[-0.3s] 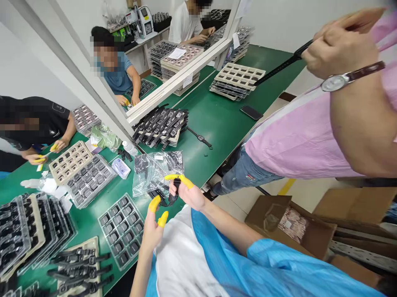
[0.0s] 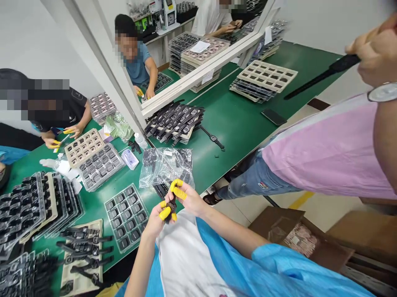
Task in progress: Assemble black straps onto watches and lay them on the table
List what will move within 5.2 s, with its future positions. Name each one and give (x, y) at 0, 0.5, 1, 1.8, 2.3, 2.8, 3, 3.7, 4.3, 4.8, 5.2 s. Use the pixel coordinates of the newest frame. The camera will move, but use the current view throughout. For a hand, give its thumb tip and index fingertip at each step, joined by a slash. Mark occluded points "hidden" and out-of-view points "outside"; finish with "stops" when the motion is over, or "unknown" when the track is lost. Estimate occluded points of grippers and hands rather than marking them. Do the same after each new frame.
black watch with strap: (171, 208) (177, 207) (236, 186) (263, 200) (281, 212) (270, 207) (247, 199) (182, 227) (166, 232) (161, 237) (161, 240)
small black strap loop: (216, 157) (216, 157) (216, 157) (216, 157) (219, 151) (213, 169) (210, 179) hidden hidden hidden hidden
left hand: (170, 207)/(172, 208) (174, 204)/(178, 207) (206, 171)/(205, 171) (213, 159)/(211, 158) (229, 157)/(225, 155) unknown
right hand: (174, 188)/(173, 191) (187, 174)/(187, 192) (237, 181)/(228, 187) (264, 192)/(253, 199) (278, 203)/(269, 212) (267, 199)/(259, 206) (246, 197)/(241, 201) (182, 229)/(183, 231) (161, 231)/(168, 238) (156, 240)/(167, 243) (158, 245)/(168, 246)

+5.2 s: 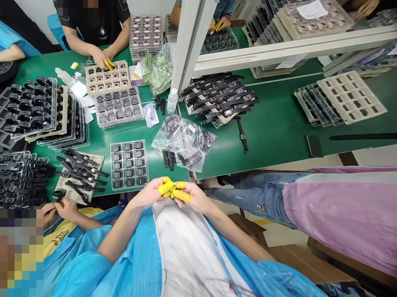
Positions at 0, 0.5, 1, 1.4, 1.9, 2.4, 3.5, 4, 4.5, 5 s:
black watch with strap: (174, 191) (173, 193) (175, 193) (179, 190) (181, 187) (180, 185) (181, 178) (184, 178) (194, 176) (200, 164)
left hand: (175, 186)/(167, 190) (176, 185)/(168, 188) (173, 183)/(166, 188) (175, 188)/(171, 187) (175, 187)/(170, 186) (172, 179)/(167, 185) (171, 177)/(166, 183) (173, 176)/(168, 181) (182, 186)/(179, 194) (178, 179)/(175, 182)
right hand: (172, 193)/(176, 198) (174, 186)/(175, 194) (174, 183)/(175, 192) (173, 180)/(174, 189) (171, 180)/(174, 188) (171, 181)/(174, 188) (172, 179)/(176, 189) (173, 180)/(176, 188) (191, 164)/(185, 168) (202, 157)/(202, 161)

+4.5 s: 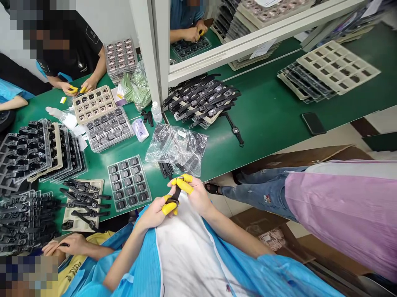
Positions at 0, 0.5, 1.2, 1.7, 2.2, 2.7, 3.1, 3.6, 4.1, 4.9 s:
black watch with strap: (173, 200) (180, 183) (222, 153) (220, 158) stops
black watch with strap: (236, 130) (236, 130) (236, 130) (235, 126) (239, 141) (197, 177) (193, 179) (193, 176) (202, 178) (283, 211)
left hand: (175, 204)/(175, 211) (173, 194)/(172, 197) (206, 163)/(204, 159) (183, 182)/(179, 178) (210, 173)/(199, 156) (202, 181)/(195, 172) (200, 180)/(197, 183) (202, 180)/(196, 174) (211, 181)/(206, 179) (248, 144)/(249, 146)
right hand: (176, 183)/(173, 186) (190, 168)/(193, 171) (239, 142)/(245, 144) (244, 132)/(245, 131) (242, 131)/(241, 138) (216, 160)/(206, 165) (202, 159)/(195, 161) (217, 148)/(204, 164) (216, 157)/(206, 162) (290, 201)/(278, 205)

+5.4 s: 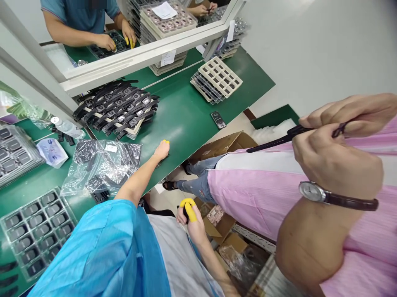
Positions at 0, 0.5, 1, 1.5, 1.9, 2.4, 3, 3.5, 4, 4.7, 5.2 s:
black watch with strap: (186, 213) (128, 223) (71, 259) (68, 262) (50, 279) (47, 281) (50, 277) (36, 293) (42, 282) (75, 258) (96, 238)
left hand: (169, 148)/(171, 146) (111, 235)/(119, 223) (40, 280)/(59, 256) (20, 283)/(41, 275) (25, 286)/(40, 281) (21, 291)/(41, 281) (33, 282)/(46, 276) outside/(33, 288) (21, 281)/(41, 272) (72, 262)/(78, 262) (96, 243)/(96, 246)
right hand: (186, 203)/(182, 211) (116, 228)/(125, 224) (50, 268)/(69, 260) (50, 270)/(66, 265) outside/(58, 287) outside/(52, 291) (30, 286)/(53, 281) outside/(46, 295) (18, 296)/(46, 287) (63, 256)/(79, 239) (94, 233)/(104, 224)

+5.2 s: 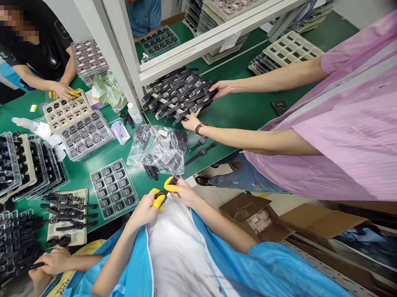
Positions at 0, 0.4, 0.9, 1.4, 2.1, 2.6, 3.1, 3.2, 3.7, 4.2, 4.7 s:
black watch with strap: (162, 196) (175, 185) (177, 171) (176, 177) (185, 143) (188, 143) stops
black watch with strap: (202, 141) (202, 141) (202, 141) (205, 141) (247, 163) (236, 172) (236, 171) (234, 171) (216, 179) (182, 186) (169, 197)
left hand: (164, 198)/(162, 201) (179, 186)/(177, 189) (180, 174)/(180, 170) (178, 177)/(177, 174) (189, 140)/(188, 138) (193, 149)/(189, 148) (192, 151)/(191, 149) (191, 152)/(191, 149) (200, 163)/(197, 158) (178, 181)/(176, 183) (150, 192)/(151, 194)
right hand: (165, 189)/(168, 187) (182, 179)/(184, 177) (197, 152)/(194, 149) (201, 143)/(197, 144) (257, 152)/(246, 159) (239, 166)/(233, 171) (247, 163)/(237, 168) (245, 165)/(236, 169) (218, 173)/(213, 177) (179, 188)/(181, 191) (161, 197)/(163, 198)

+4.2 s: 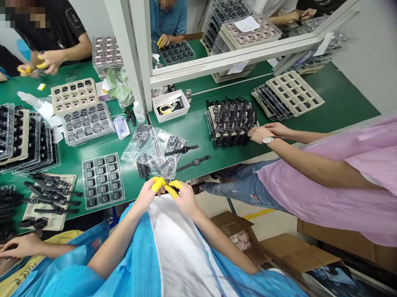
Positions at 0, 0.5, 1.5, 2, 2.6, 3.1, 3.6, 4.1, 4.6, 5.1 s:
black watch with strap: (169, 187) (146, 195) (122, 201) (117, 202) (116, 206) (107, 211) (106, 217) (107, 216) (104, 217) (97, 213)
left hand: (166, 181)/(165, 183) (138, 185)/(138, 188) (131, 190)/(132, 195) (129, 192)/(129, 197) (131, 194)/(129, 201) (123, 197)/(122, 202) (116, 199)/(116, 204) (112, 211)/(121, 216) (107, 221)/(116, 224) (105, 219)/(114, 221)
right hand: (166, 188)/(167, 191) (147, 192)/(149, 195) (131, 196)/(138, 200) (130, 191)/(136, 197) (127, 192)/(133, 200) (120, 199)/(129, 205) (121, 201)/(129, 205) (116, 222)/(120, 222) (121, 220)/(120, 221) (116, 218)/(116, 220)

